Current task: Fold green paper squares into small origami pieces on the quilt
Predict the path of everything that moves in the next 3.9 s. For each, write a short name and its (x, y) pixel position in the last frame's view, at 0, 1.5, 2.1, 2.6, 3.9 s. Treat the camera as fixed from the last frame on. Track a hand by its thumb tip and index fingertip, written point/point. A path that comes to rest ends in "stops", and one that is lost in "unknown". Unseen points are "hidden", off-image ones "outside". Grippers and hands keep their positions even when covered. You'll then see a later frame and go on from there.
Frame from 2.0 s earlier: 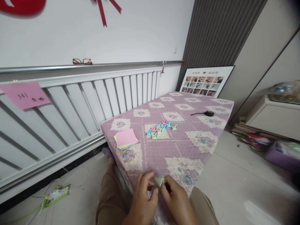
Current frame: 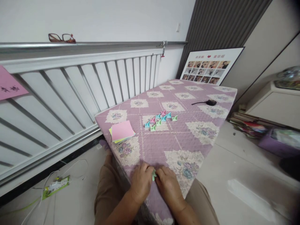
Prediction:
small folded green paper: (154, 175) (150, 173) stops
left hand: (151, 173)/(153, 172) (146, 176)/(146, 177) (144, 174)/(145, 175) (143, 172)/(145, 175) (145, 176)/(146, 178)
right hand: (159, 175)/(157, 178) (155, 177)/(152, 175) (153, 174)/(154, 177) (152, 174)/(153, 176) (153, 176)/(151, 174)

